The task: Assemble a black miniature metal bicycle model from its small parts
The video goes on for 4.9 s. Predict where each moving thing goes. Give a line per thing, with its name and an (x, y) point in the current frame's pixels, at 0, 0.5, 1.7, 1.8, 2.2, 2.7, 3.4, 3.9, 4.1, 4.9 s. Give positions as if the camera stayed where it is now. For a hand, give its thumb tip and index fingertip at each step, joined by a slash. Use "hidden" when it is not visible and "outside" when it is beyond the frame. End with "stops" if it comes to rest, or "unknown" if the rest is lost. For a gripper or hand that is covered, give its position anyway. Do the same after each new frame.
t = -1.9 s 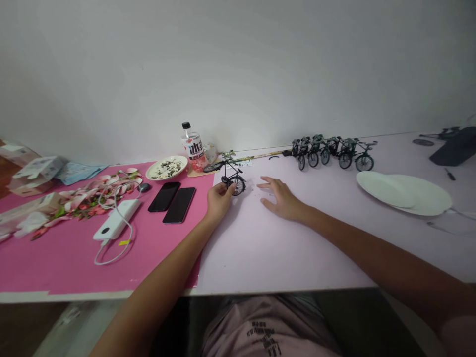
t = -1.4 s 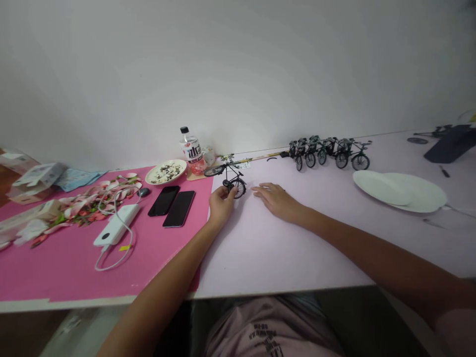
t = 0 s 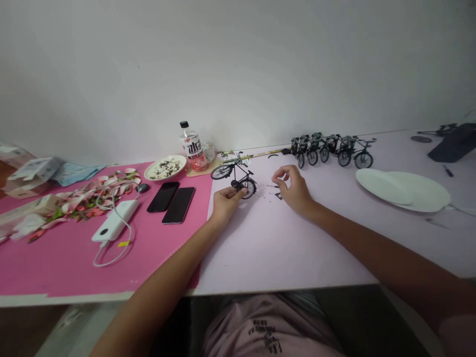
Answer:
black miniature bicycle model: (237, 177) (243, 179) stops
left hand: (250, 189)/(244, 193) (258, 192)/(247, 204) (258, 197)/(249, 206) (258, 198)/(250, 205) (260, 198)/(252, 201) (261, 197)/(251, 204) (258, 196)/(246, 206) (259, 195)/(244, 207) (260, 195)/(247, 207) (255, 195)/(250, 202)
right hand: (276, 179)/(278, 178) (262, 193)/(265, 192) (260, 195)/(262, 192) (260, 195)/(262, 192) (261, 195)/(262, 193) (260, 197)/(263, 188) (259, 197)/(264, 188) (260, 198)/(263, 189) (259, 198)/(261, 195) (260, 199)/(257, 196)

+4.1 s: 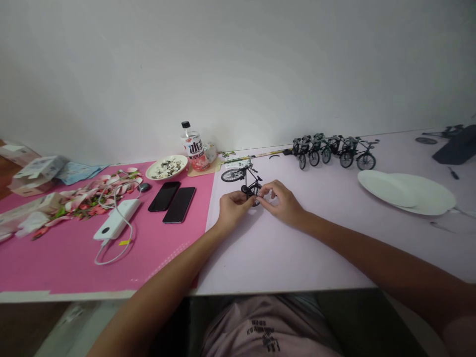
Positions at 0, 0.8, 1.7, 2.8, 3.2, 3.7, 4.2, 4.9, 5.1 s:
left hand: (260, 195)/(247, 207) (255, 196)/(250, 203) (258, 198)/(258, 203) (253, 194)/(252, 201) stops
right hand: (260, 199)/(262, 196) (260, 200)/(258, 197) (261, 198)/(269, 207) (261, 201)/(260, 200) (259, 204)/(259, 204) (260, 203)/(260, 203) (260, 202)/(261, 201) (264, 193)/(263, 202) (259, 205)/(260, 205)

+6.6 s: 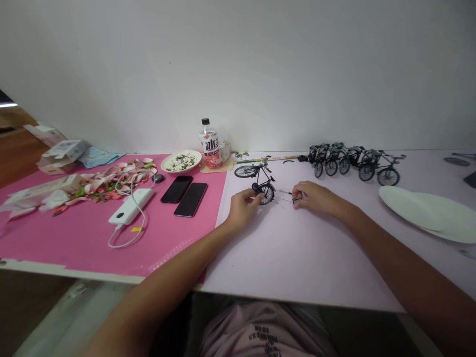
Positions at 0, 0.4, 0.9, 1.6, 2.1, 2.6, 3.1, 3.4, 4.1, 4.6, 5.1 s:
black miniature bicycle model: (257, 178) (254, 179) (250, 179) (253, 180) (255, 182) (255, 182) (254, 182) (255, 182) (256, 182) (249, 180) (248, 180)
small black kickstand piece: (295, 200) (284, 205) (272, 204) (273, 199) (274, 201) (273, 200) (272, 199) (270, 202) (269, 204) (263, 203) (260, 203)
left hand: (265, 194)/(256, 204) (264, 191)/(252, 201) (261, 188)/(257, 194) (261, 187)/(257, 197) (263, 188)/(260, 198) (265, 189)/(259, 198) (265, 189)/(258, 197) (266, 189)/(256, 200) (271, 197)/(258, 199) (265, 193)/(254, 194) (261, 193)/(251, 194)
right hand: (294, 205)/(294, 202) (279, 203)/(277, 205) (274, 204)/(273, 204) (276, 203)/(276, 207) (274, 204)/(272, 205) (275, 204)/(275, 206) (273, 203)/(275, 206) (270, 207)/(273, 208) (269, 209)/(271, 212) (285, 195)/(286, 200) (283, 206)/(284, 209)

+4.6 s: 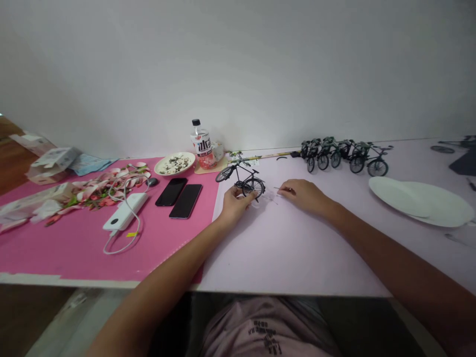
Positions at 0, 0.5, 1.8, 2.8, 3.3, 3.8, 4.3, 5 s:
black miniature bicycle model: (242, 178) (242, 179) (253, 180) (254, 184) (251, 183) (251, 183) (254, 185) (258, 188)
small black kickstand piece: (257, 200) (255, 200) hidden hidden hidden (270, 203) (272, 205) (274, 208)
left hand: (259, 191)/(248, 192) (255, 191)/(246, 193) (265, 197)/(257, 195) (265, 192)/(263, 198) (256, 188)/(256, 193) (253, 190)/(253, 193) (258, 191)/(257, 195) (261, 194)/(261, 197)
right hand: (279, 192)/(280, 196) (278, 203)/(279, 205) (269, 191)/(269, 191) (267, 196)/(265, 192) (268, 196)/(260, 197) (286, 187)/(285, 190) (284, 182)/(282, 181) (277, 187)/(274, 185)

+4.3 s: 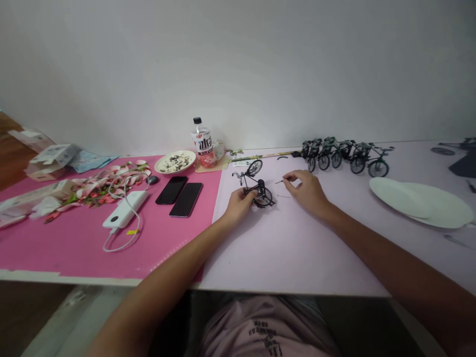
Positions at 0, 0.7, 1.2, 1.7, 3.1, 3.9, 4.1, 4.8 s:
black miniature bicycle model: (255, 184) (258, 187) (260, 189) (261, 191) (263, 192) (268, 196) stops
small black kickstand piece: (272, 204) (275, 208) (275, 211) (274, 214) (274, 216) (279, 221) stops
thin black and silver rod: (283, 180) (276, 186) (275, 187) (276, 188) (277, 188) (271, 194) stops
left hand: (258, 190)/(257, 194) (262, 193)/(261, 196) (262, 195)/(262, 199) (263, 196)/(262, 200) (263, 197)/(263, 202) (269, 202)/(265, 208) stops
right hand: (285, 181)/(283, 180) (278, 186)/(275, 184) (277, 186)/(274, 185) (275, 187)/(274, 189) (277, 186)/(276, 181) (273, 191)/(275, 191) stops

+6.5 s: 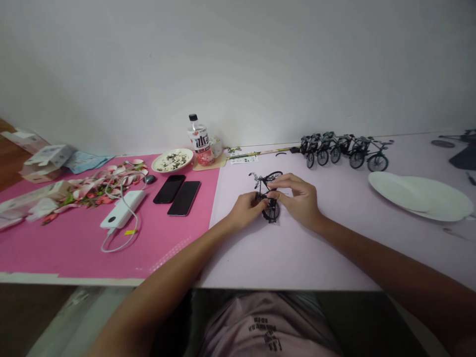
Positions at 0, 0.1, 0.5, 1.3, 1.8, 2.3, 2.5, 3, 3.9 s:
black miniature bicycle model: (268, 195) (268, 196) (268, 196) (268, 196) (267, 196) (250, 182) (252, 184) (261, 188) (248, 182)
small black kickstand piece: (272, 220) (272, 220) (272, 221) (272, 222) (271, 221) (253, 206) (257, 208) (266, 213) (254, 204)
left hand: (268, 200)/(263, 207) (268, 200)/(263, 207) (269, 200)/(263, 207) (269, 201)/(261, 209) (267, 200)/(262, 207) (252, 187)/(248, 194) (255, 189)/(251, 194) (263, 194)/(258, 199) (249, 187)/(247, 191)
right hand: (268, 192)/(267, 186) (271, 189)/(268, 187) (269, 191)/(267, 188) (265, 195)/(266, 199) (268, 191)/(267, 194) (270, 194)/(267, 197) (267, 192)/(266, 193) (267, 191)/(270, 192) (279, 187)/(277, 190)

